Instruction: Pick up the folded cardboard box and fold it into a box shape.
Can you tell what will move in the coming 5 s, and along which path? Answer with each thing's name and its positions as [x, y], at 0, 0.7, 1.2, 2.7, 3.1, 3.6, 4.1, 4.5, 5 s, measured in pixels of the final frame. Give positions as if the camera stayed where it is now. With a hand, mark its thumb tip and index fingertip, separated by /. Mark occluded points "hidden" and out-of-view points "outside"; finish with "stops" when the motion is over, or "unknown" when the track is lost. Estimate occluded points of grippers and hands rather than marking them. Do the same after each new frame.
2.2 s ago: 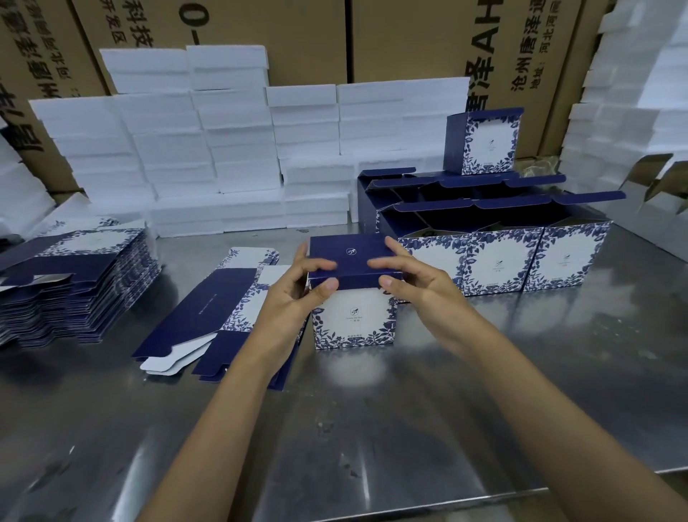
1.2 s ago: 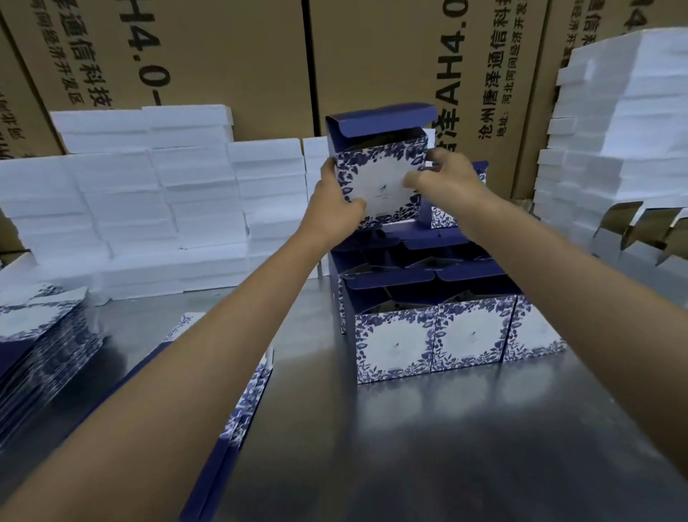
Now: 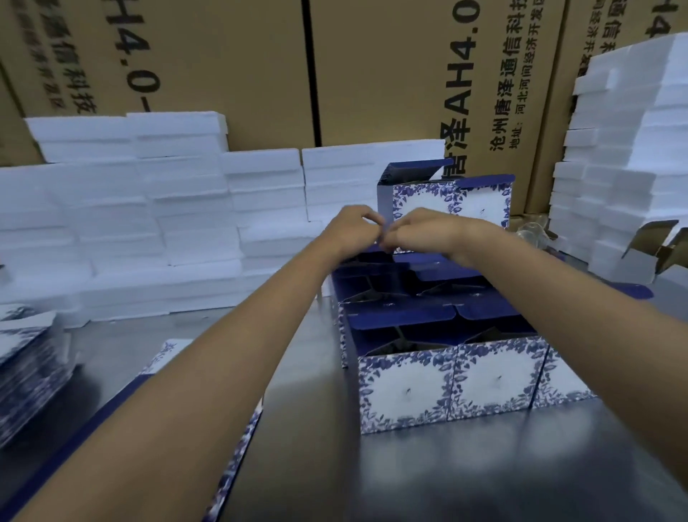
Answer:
navy floral cardboard box: [220, 441] [176, 449] [188, 444] [241, 399] [238, 415] [231, 402] [248, 362] [252, 352] [262, 357]
left hand: [372, 233]/[384, 226] [171, 419]/[139, 409] [151, 416]/[122, 410] [181, 398]/[150, 374] [135, 379]/[141, 407] [108, 380]/[131, 421] [136, 383]/[142, 425] [203, 395]/[186, 343] [196, 375]/[199, 356]
right hand: [384, 244]/[387, 246] [224, 450]/[237, 456] [227, 442]/[249, 391] [296, 349]/[260, 371] [290, 377]/[271, 391] [293, 381]/[274, 387] [292, 373]/[281, 371] [300, 368]/[282, 354] [239, 418]/[279, 342]

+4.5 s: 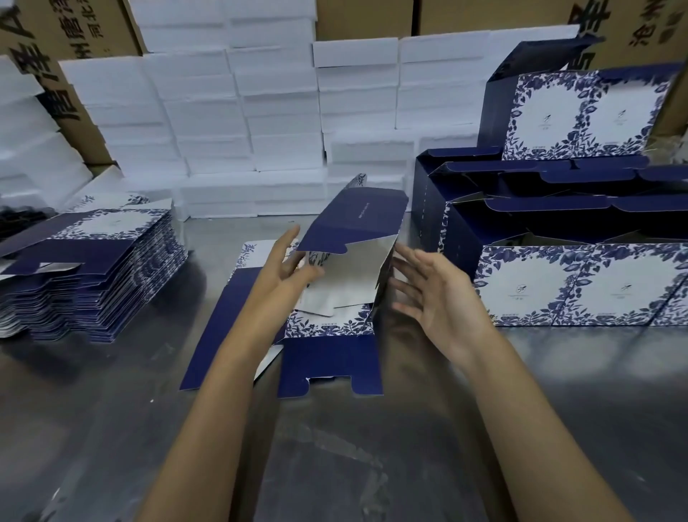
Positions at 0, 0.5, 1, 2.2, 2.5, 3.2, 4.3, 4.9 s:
navy floral cardboard box: [349, 248] [362, 251] [349, 257] [346, 268] [347, 269] [344, 269] [361, 265] [360, 271]
left hand: [320, 271]/[302, 225] [321, 248]/[322, 232] [327, 246]/[329, 227] [323, 273]/[335, 241] [316, 279]/[335, 243] [317, 277]/[330, 244] [363, 306]/[354, 232] [360, 261]/[362, 246]
right hand: [413, 255]/[391, 244] [362, 288]/[391, 231] [382, 306]/[371, 231] [357, 299]/[379, 263] [373, 315]/[400, 328] [371, 292]/[409, 312] [383, 259]/[383, 237] [365, 263]/[365, 249]

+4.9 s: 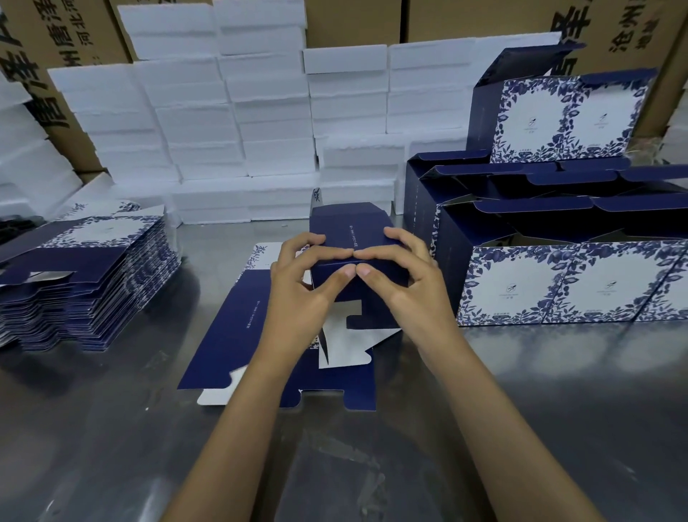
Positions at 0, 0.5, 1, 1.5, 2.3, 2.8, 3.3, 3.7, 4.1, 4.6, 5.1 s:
navy floral cardboard box: [354, 273] [356, 272] [357, 270] [347, 248] [352, 261] [348, 264] [354, 272] [357, 273] [355, 273] [360, 267] [354, 264]
left hand: [354, 264]/[355, 249] [352, 263]/[355, 247] [345, 266]/[351, 249] [293, 257]/[301, 226] [277, 260]/[284, 278] [348, 271]/[342, 245] [357, 270]/[356, 258] [354, 267]/[355, 255] [342, 266]/[348, 248] [350, 275]/[349, 263] [360, 302]/[348, 280]
right hand: [358, 265]/[358, 252] [366, 264]/[362, 250] [374, 264]/[365, 252] [414, 254]/[407, 236] [379, 268]/[373, 244] [373, 279]/[370, 249] [363, 271]/[364, 259] [374, 268]/[370, 256] [375, 270]/[369, 253] [386, 264]/[380, 244] [400, 288]/[390, 248]

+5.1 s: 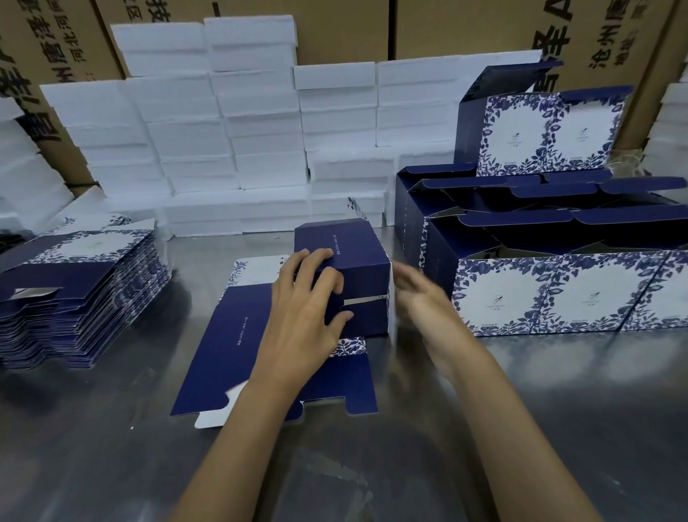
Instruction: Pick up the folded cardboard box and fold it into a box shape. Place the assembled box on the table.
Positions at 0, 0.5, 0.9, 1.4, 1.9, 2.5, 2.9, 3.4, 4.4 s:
navy floral cardboard box: [343, 277] [346, 271] [354, 277] [355, 278] [343, 249] [361, 300] [374, 306] [376, 309] [368, 311]
left hand: [349, 315]/[336, 294] [346, 317]/[317, 246] [344, 322]/[327, 252] [338, 321]/[327, 254] [313, 265]/[260, 245] [318, 243]/[325, 256] [328, 269]/[311, 307] [327, 277]/[309, 294] [326, 255]/[319, 252]
right hand: [389, 300]/[379, 260] [343, 307]/[370, 272] [355, 287]/[379, 267] [356, 287]/[380, 271] [393, 278]/[383, 268] [406, 243]/[402, 228] [389, 286]/[399, 259] [397, 291]/[402, 254] [424, 242]/[386, 270]

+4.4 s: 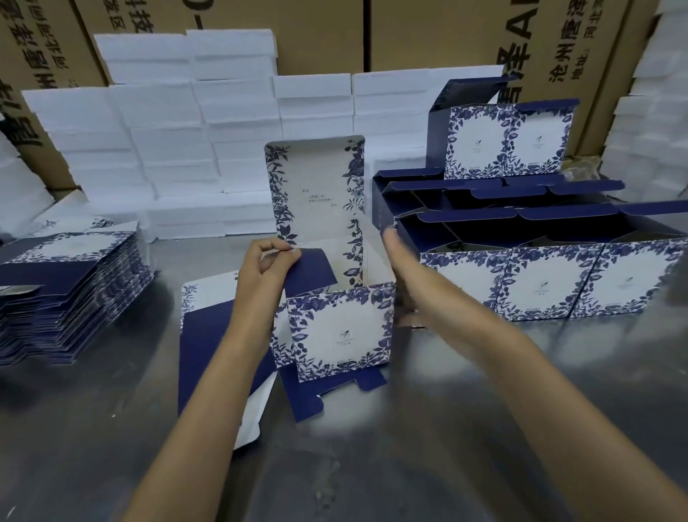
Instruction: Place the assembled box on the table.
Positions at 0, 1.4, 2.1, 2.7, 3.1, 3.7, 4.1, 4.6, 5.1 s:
navy floral cardboard box: [337, 301] [328, 315] [336, 321] [338, 330] [346, 332] [344, 332] [344, 332] [342, 343] [342, 341]
left hand: [299, 251]/[292, 248] [291, 260]/[291, 251] [289, 259]/[287, 242] [324, 250]/[327, 268] [328, 246]/[327, 263] [300, 244]/[305, 268] [302, 249]/[307, 257] [342, 293]/[327, 286] [339, 331]/[336, 314]
right hand: [381, 235]/[355, 264] [356, 256]/[394, 273] [384, 254]/[367, 241] [342, 254]/[330, 258] [345, 260]/[341, 258] [363, 253]/[363, 261] [349, 251]/[342, 253] [340, 331]/[336, 301] [348, 331]/[344, 310]

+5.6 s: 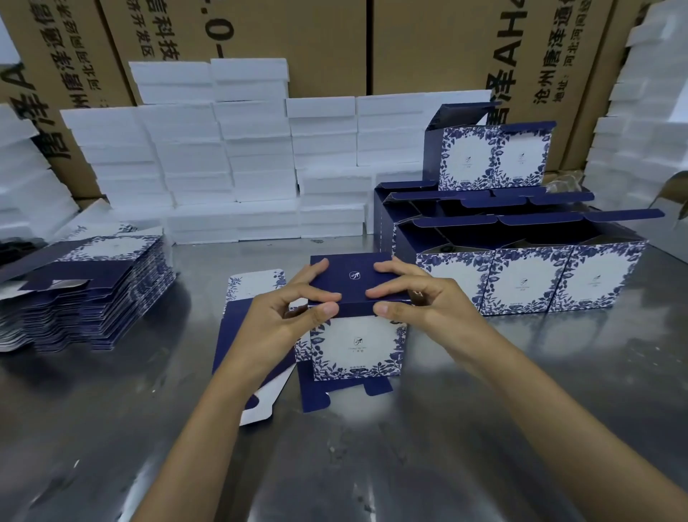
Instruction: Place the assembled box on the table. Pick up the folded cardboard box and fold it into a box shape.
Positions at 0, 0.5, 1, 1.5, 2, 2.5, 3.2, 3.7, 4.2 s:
navy floral cardboard box: [357, 319] [359, 316] [358, 178] [410, 151] [411, 158] stops
navy floral cardboard box: [291, 344] [291, 344] [291, 344] [291, 344] [291, 344] [291, 344] [304, 329] [307, 273] [325, 295]
left hand: [333, 309]/[338, 298] [333, 308]/[343, 292] [354, 203]/[329, 139] [393, 150]/[385, 111] [395, 176]/[377, 134] [357, 198]/[348, 171] [255, 284]/[232, 271] [255, 249]/[275, 245] [288, 288]/[240, 268]
right hand: [375, 311]/[369, 295] [386, 307]/[381, 287] [391, 171]/[375, 146] [436, 138]/[419, 123] [425, 181]/[412, 164] [366, 184]/[345, 177] [359, 310]/[357, 284] [360, 272]/[349, 273] [382, 282]/[363, 271]

